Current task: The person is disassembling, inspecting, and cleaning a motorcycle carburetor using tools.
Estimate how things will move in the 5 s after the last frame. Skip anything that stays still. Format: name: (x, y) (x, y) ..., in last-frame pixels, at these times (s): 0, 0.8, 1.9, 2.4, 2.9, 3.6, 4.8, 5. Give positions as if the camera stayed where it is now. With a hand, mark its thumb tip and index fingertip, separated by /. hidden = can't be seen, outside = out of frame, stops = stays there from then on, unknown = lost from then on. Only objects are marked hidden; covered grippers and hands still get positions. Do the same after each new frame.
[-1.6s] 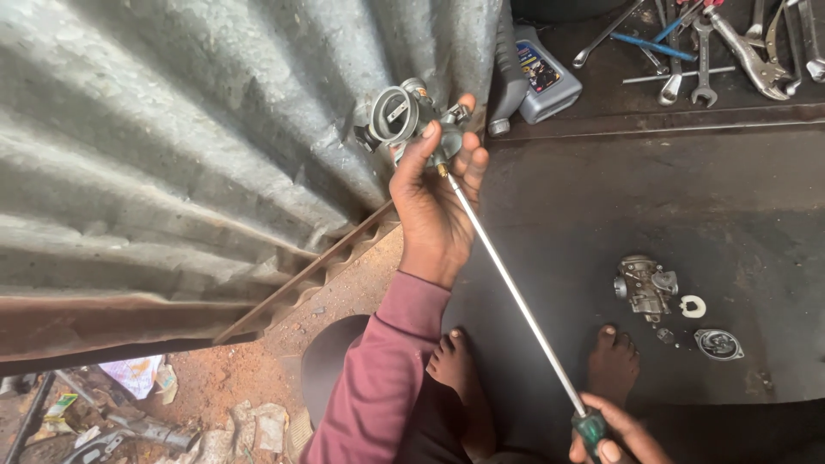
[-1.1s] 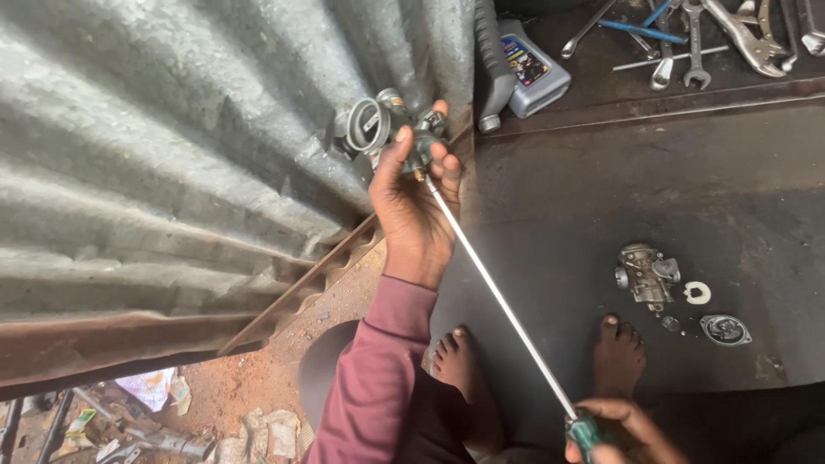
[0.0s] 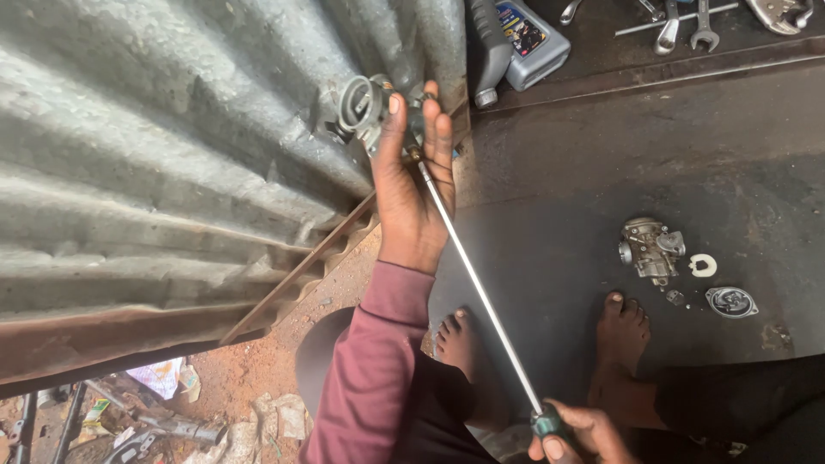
silver carburetor body: (380, 116) (390, 115) (397, 116) (370, 116) (384, 114) (388, 112) (410, 115) (400, 120)
long green-handled screwdriver: (492, 313) (487, 304) (489, 328) (489, 320) (485, 317) (471, 310) (498, 321) (502, 323)
left hand: (391, 105)/(396, 89) (401, 107)/(405, 95) (416, 123)/(416, 99) (400, 122)/(400, 107) (413, 122)/(410, 99) (418, 122)/(416, 103) (422, 132)/(419, 126) (424, 131)/(443, 99)
right hand: (551, 436)/(548, 409) (548, 425)/(542, 409) (573, 412)/(528, 401) (570, 444)/(561, 393) (555, 431)/(541, 386) (523, 433)/(543, 390) (552, 435)/(541, 395) (569, 427)/(551, 396)

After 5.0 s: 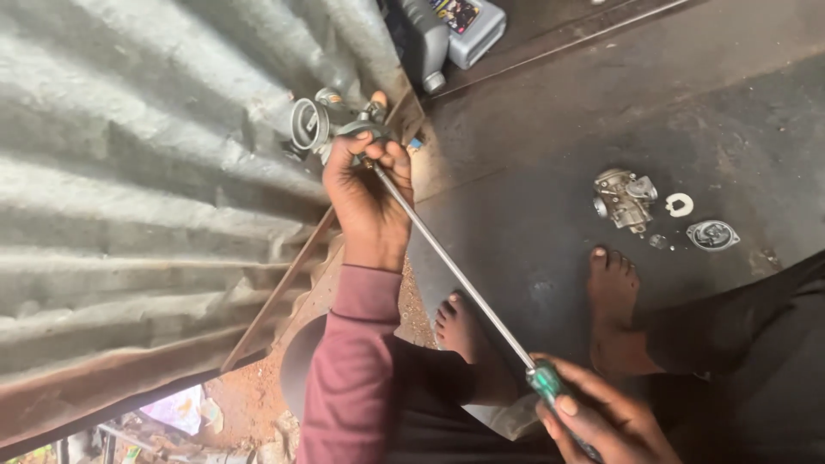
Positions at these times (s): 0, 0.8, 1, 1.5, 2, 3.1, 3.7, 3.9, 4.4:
silver carburetor body: (335, 126) (342, 122) (329, 119) (324, 113) (329, 120) (331, 118) (318, 131) (318, 133) (327, 126)
long green-handled screwdriver: (485, 307) (475, 308) (468, 307) (461, 305) (455, 308) (445, 326) (415, 340) (401, 334) (405, 328)
left hand: (360, 133)/(375, 98) (372, 134)/(372, 123) (364, 137)/(362, 124) (355, 125)/(348, 115) (358, 120)/(359, 112) (328, 114)/(341, 100) (318, 114)/(332, 110) (324, 116)/(337, 112) (342, 114)/(342, 117)
right hand: (561, 399)/(544, 371) (541, 401)/(527, 361) (522, 423)/(515, 367) (518, 430)/(507, 376) (523, 406)/(524, 352) (534, 421)/(543, 375) (518, 413)/(524, 371) (520, 406)/(522, 364) (520, 406)/(523, 361)

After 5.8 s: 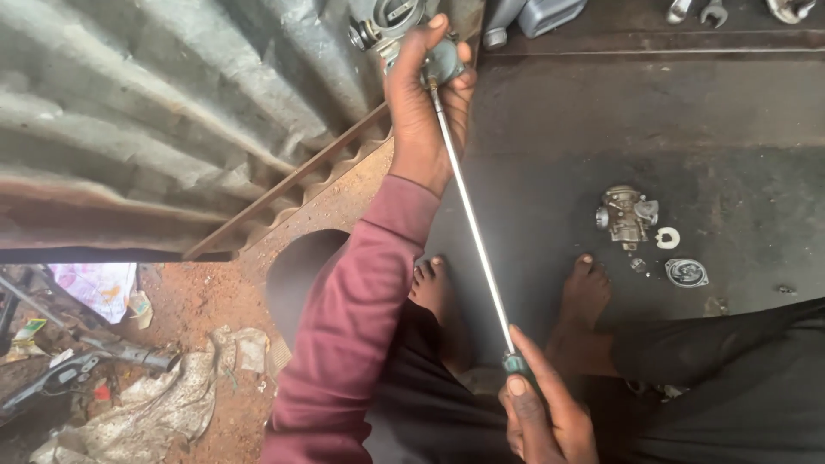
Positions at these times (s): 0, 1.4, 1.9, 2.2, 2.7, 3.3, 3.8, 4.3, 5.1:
silver carburetor body: (410, 36) (401, 42) (485, 86) (535, 111) (536, 187) (536, 238) (530, 242) (413, 193) (372, 228)
long green-handled screwdriver: (481, 253) (578, 264) (506, 247) (466, 270) stops
small metal valve plate with two holes: (638, 266) (638, 266) (638, 266) (638, 266) (638, 266) (638, 266) (638, 266) (638, 266) (616, 299)
left hand: (432, 22)/(426, 27) (418, 29)/(422, 23) (509, 92)/(507, 83) (575, 163)/(549, 84) unknown
right hand: (516, 386)/(512, 332) (566, 321)/(563, 290) (496, 280)/(512, 261) (557, 209)/(552, 203) unknown

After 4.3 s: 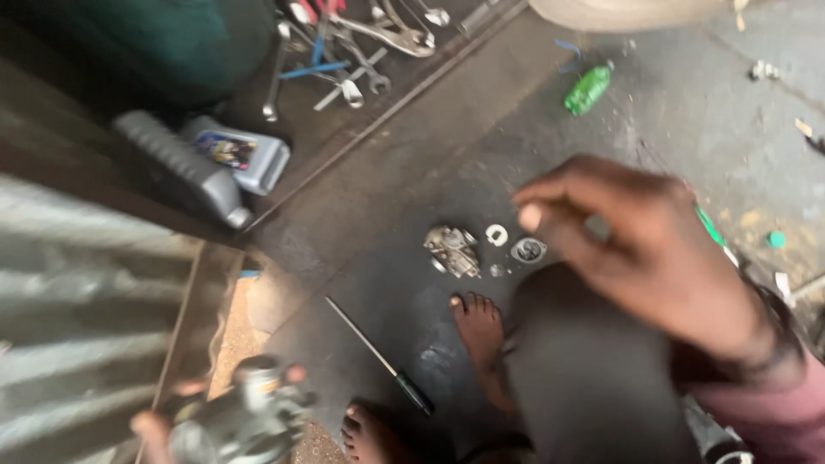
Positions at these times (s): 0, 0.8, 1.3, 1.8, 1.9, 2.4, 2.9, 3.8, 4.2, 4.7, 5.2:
silver carburetor body: (242, 419) (269, 442) (261, 416) outside outside outside outside outside outside outside outside
small metal valve plate with two holes: (496, 271) (505, 280) (480, 292) (419, 324) (363, 436) outside outside outside outside outside outside
left hand: (348, 446)/(377, 437) (470, 322)/(484, 308) (257, 418)/(298, 396) outside/(153, 460) outside outside outside outside outside outside outside
right hand: (525, 220)/(518, 197) (517, 283)/(515, 281) (508, 256)/(503, 252) (480, 318)/(438, 285) (412, 427)/(388, 395) outside outside outside outside outside outside

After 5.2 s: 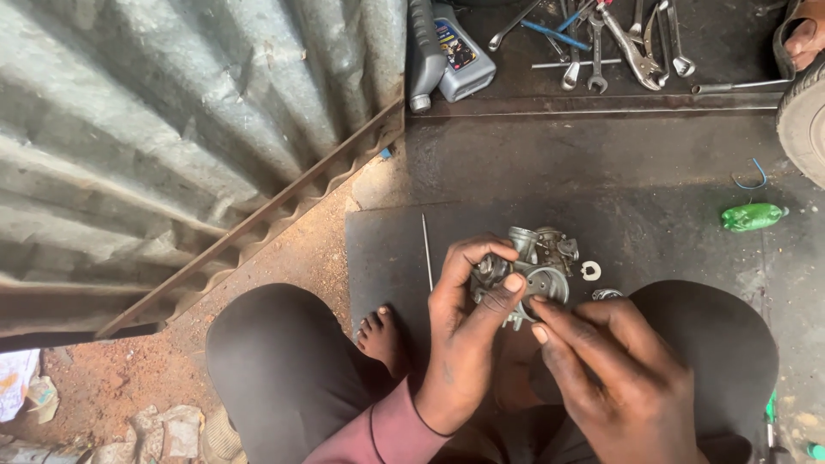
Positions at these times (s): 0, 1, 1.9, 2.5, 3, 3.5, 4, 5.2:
silver carburetor body: (522, 281) (519, 287) (490, 275) (489, 275) (496, 287) (496, 294) (502, 293) (462, 308)
left hand: (521, 286)/(516, 263) (537, 299)/(530, 277) (501, 284)/(497, 264) (500, 277)/(494, 256) (483, 274)/(481, 256) (471, 270)/(473, 254) (485, 276)/(483, 256) (446, 300)/(453, 274)
right hand: (544, 334)/(543, 299) (544, 332)/(552, 302) (524, 329)/(520, 294) (534, 336)/(526, 292) (551, 316)/(553, 292) (576, 305)/(568, 274) (579, 299)/(571, 263) (552, 317)/(535, 287)

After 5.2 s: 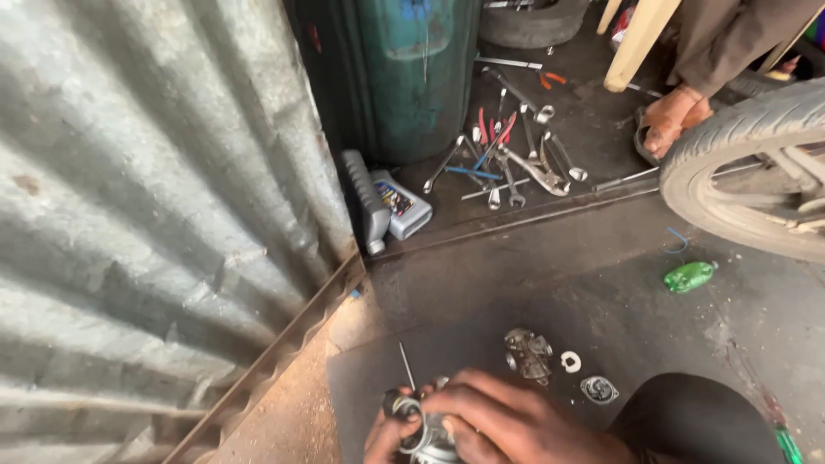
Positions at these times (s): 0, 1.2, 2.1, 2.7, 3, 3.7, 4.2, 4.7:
silver carburetor body: (425, 423) (407, 406) (410, 412) (420, 415) (434, 424) (429, 411) (425, 415) (433, 415)
small metal valve plate with two holes: hidden (448, 407) (457, 418) (455, 425) (454, 437) (446, 414) (459, 418) (455, 417)
left hand: (407, 420)/(409, 390) (381, 409)/(394, 392) (395, 427)/(404, 402) (411, 440)/(406, 406) (459, 455)/(420, 403) (469, 444)/(410, 388) (474, 438)/(417, 391) (472, 447)/(424, 389)
right hand: (456, 430)/(432, 408) (463, 433)/(460, 416) (467, 432)/(474, 404) (464, 440)/(478, 421) (457, 437)/(461, 401) (467, 428)/(454, 387) (477, 444)/(466, 391) (469, 440)/(452, 391)

